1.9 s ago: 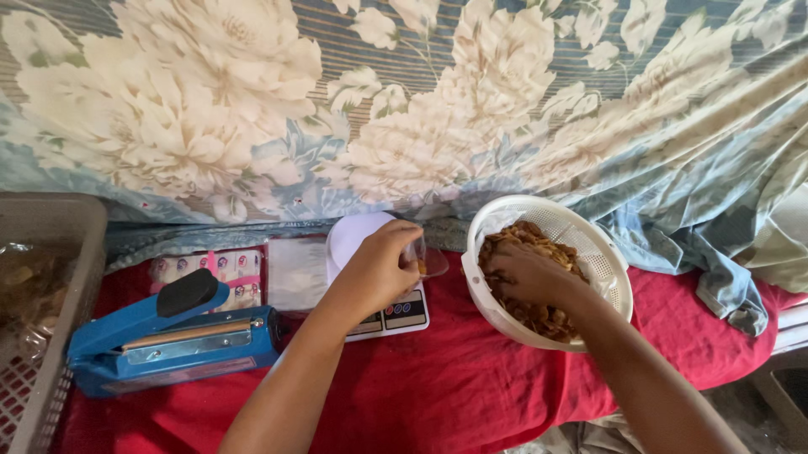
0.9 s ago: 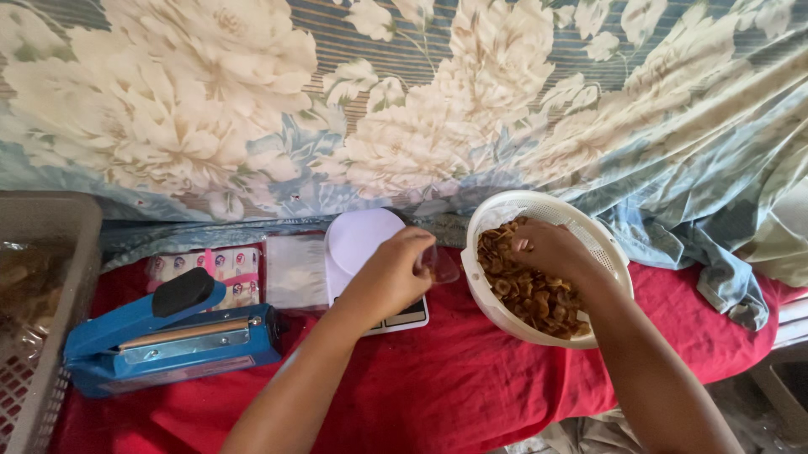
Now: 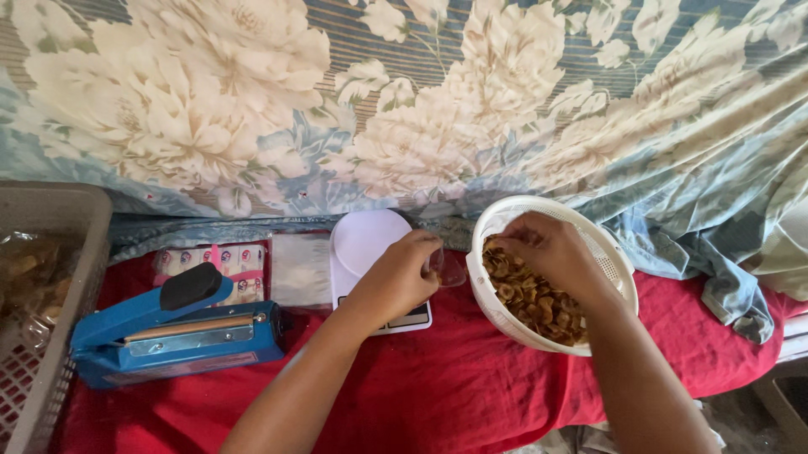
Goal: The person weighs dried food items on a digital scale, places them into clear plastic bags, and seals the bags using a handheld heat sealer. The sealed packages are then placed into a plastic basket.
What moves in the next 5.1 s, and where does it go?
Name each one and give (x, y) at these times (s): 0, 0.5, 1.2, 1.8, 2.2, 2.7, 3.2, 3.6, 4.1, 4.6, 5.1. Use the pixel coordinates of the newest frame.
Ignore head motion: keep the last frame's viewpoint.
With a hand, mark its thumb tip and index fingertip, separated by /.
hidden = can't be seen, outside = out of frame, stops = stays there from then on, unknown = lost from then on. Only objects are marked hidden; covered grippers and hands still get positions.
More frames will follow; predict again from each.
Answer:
clear plastic bag of dried chips: (444, 266) (439, 258) (436, 257) (380, 240) (381, 244) (386, 246) (389, 243) (385, 245) (380, 244) (382, 244) (372, 249)
golden dried chip: hidden hidden hidden hidden hidden hidden hidden (523, 235) (380, 256) hidden hidden
left hand: (431, 274)/(439, 243) (427, 268)/(435, 229) (427, 269)/(433, 230) (369, 240)/(375, 243) (362, 260)/(383, 255) (364, 258)/(377, 261) (364, 257)/(381, 256) (362, 256)/(379, 255) (362, 257)/(367, 256) (369, 265)/(378, 257) (347, 230)/(343, 233)
right hand: (500, 246)/(503, 236) (516, 281)/(516, 274) (464, 251)/(465, 238) (403, 248)/(389, 239) (488, 239)/(482, 228) (509, 313)/(488, 288) (535, 236)/(532, 232) (530, 235)/(535, 232) (390, 269)/(391, 260) (450, 274)/(442, 264) (419, 284)/(394, 265)

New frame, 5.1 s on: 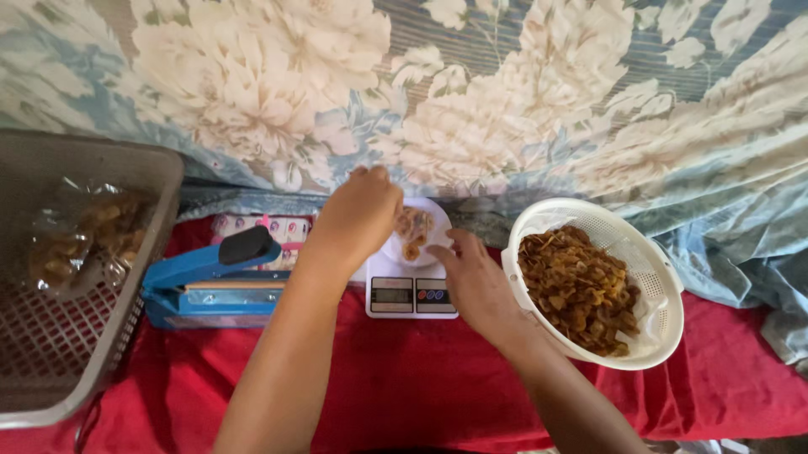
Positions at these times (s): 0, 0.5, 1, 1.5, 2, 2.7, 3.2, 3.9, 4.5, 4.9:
clear plastic bag of dried chips: (413, 231) (418, 232) (428, 257) (441, 279) (434, 232) (411, 207) (389, 220) (372, 231) (193, 304) (192, 299)
left hand: (392, 209)/(388, 211) (392, 254)/(391, 241) (402, 262)/(394, 253) (412, 271)/(402, 260) (432, 225)/(429, 215) (384, 197)/(385, 179) (360, 197)/(377, 194) (339, 202)/(355, 201) (188, 340)/(190, 312) (206, 317)/(193, 299)
right hand: (454, 271)/(431, 249) (451, 265)/(446, 250) (455, 267)/(463, 266) (469, 268)/(478, 261) (484, 227)/(460, 189) (450, 192)/(441, 190) (425, 194)/(415, 192) (397, 197)/(380, 198) (230, 305)/(206, 297) (243, 319)/(208, 304)

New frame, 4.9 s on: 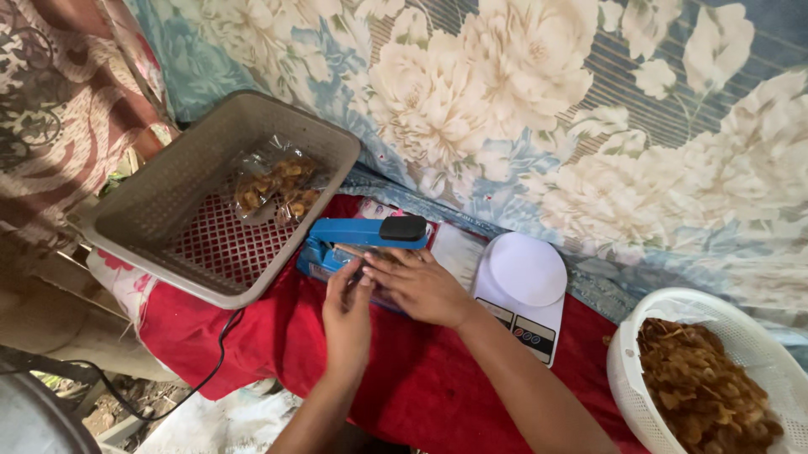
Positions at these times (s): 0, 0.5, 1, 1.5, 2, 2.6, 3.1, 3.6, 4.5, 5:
left hand: (366, 279)/(359, 260) (370, 282)/(354, 261) (369, 281)/(354, 258) (370, 278)/(352, 259) (375, 278)/(349, 256) (377, 277)/(348, 256) (380, 278)/(344, 253) (372, 278)/(350, 255) (372, 275)/(345, 251) (373, 270)/(345, 247)
right hand: (389, 293)/(368, 269) (376, 275)/(355, 244) (369, 269)/(343, 240) (381, 256)/(359, 231) (386, 255)/(370, 236) (401, 257)/(394, 232) (409, 268)/(401, 246) (413, 268)/(401, 249) (409, 263)/(397, 240) (400, 244)/(382, 222)

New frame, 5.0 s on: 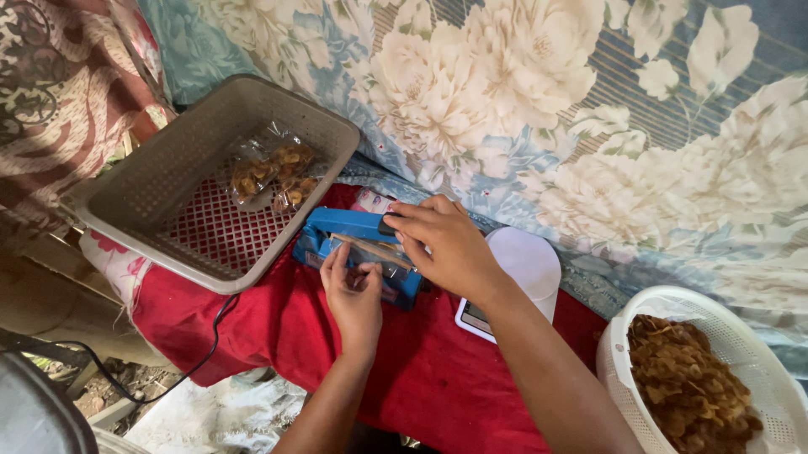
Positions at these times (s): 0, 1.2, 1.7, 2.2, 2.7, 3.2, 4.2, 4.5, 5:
clear plastic bag of dried chips: (371, 257) (368, 251) (368, 252) (365, 251) (368, 250) (371, 249) (382, 258) (464, 274) (525, 295)
left hand: (376, 267)/(348, 243) (377, 270)/(336, 240) (379, 271)/(335, 241) (358, 267)/(362, 276) (371, 262)/(374, 270) (375, 263)/(379, 271) (389, 260)/(393, 271) (468, 256)/(471, 268) (531, 274)/(528, 258)
right hand: (403, 242)/(387, 220) (403, 266)/(394, 243) (404, 269)/(395, 245) (406, 271)/(399, 249) (407, 269)/(400, 248) (408, 268)/(401, 247) (414, 254)/(410, 223) (475, 298)/(486, 242) (536, 284)/(526, 269)

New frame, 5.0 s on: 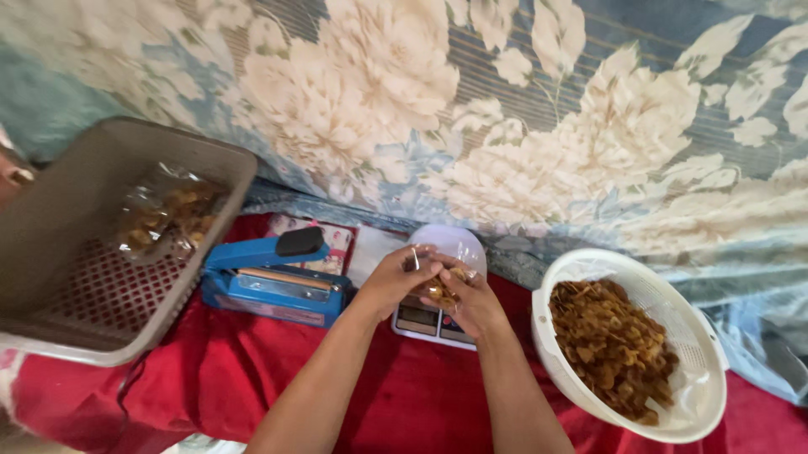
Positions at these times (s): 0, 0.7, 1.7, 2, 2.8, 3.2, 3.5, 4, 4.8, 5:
clear plastic bag of dried chips: (441, 282) (434, 282) (172, 228) stops
small clear plastic bag: hidden hidden (384, 258) (392, 269) (459, 271) (509, 269) (536, 273) (529, 283) stops
left hand: (436, 263)/(433, 247) (433, 261)/(440, 260) (372, 257)/(369, 233) (386, 263)/(384, 244) (457, 258)/(453, 259) (494, 266)/(492, 259) (522, 269)/(534, 257) (523, 277)/(518, 264) (515, 277)/(532, 263) (518, 278)/(535, 263)
right hand: (445, 271)/(434, 258) (451, 289)/(438, 272) (380, 296)/(382, 286) (411, 286)/(401, 282) (466, 265)/(480, 252) (525, 270)/(534, 262) (599, 314)/(601, 300) (578, 296)/(576, 287) (581, 316)/(579, 312) (594, 311)/(590, 302)

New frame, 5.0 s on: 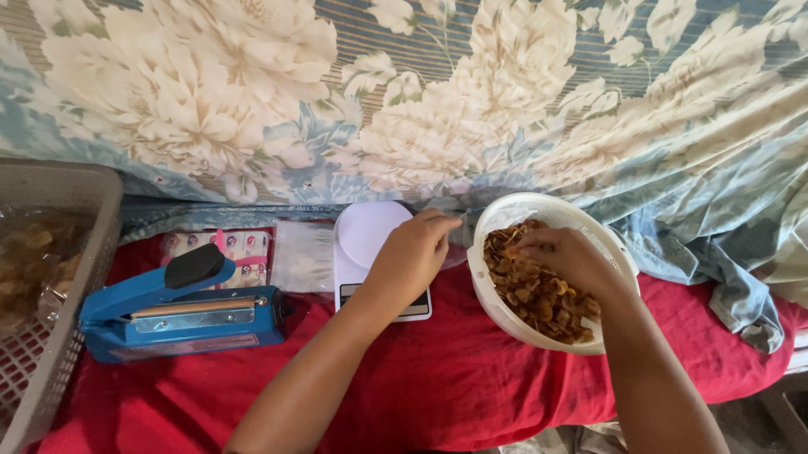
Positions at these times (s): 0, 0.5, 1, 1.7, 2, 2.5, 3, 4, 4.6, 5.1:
small clear plastic bag: (456, 240) (460, 248) (459, 245) (464, 250) (464, 252) (464, 252) (465, 260) (462, 252) (466, 262) (464, 255)
left hand: (445, 241)/(459, 222) (454, 247)/(461, 227) (445, 243)/(458, 224) (449, 249)/(461, 235) (450, 250)/(461, 236) (451, 250)/(464, 236) (465, 252)/(466, 246) (449, 250)/(462, 235) (459, 252)/(468, 244) (450, 253)/(463, 234)
right hand: (522, 255)/(517, 247) (497, 251)/(469, 230) (507, 277)/(503, 275) (527, 248)/(524, 246) (501, 277)/(488, 258) (554, 253)/(545, 248) (489, 254)/(470, 244) (537, 258)/(537, 252) (490, 255)/(484, 243) (504, 267)/(501, 260)

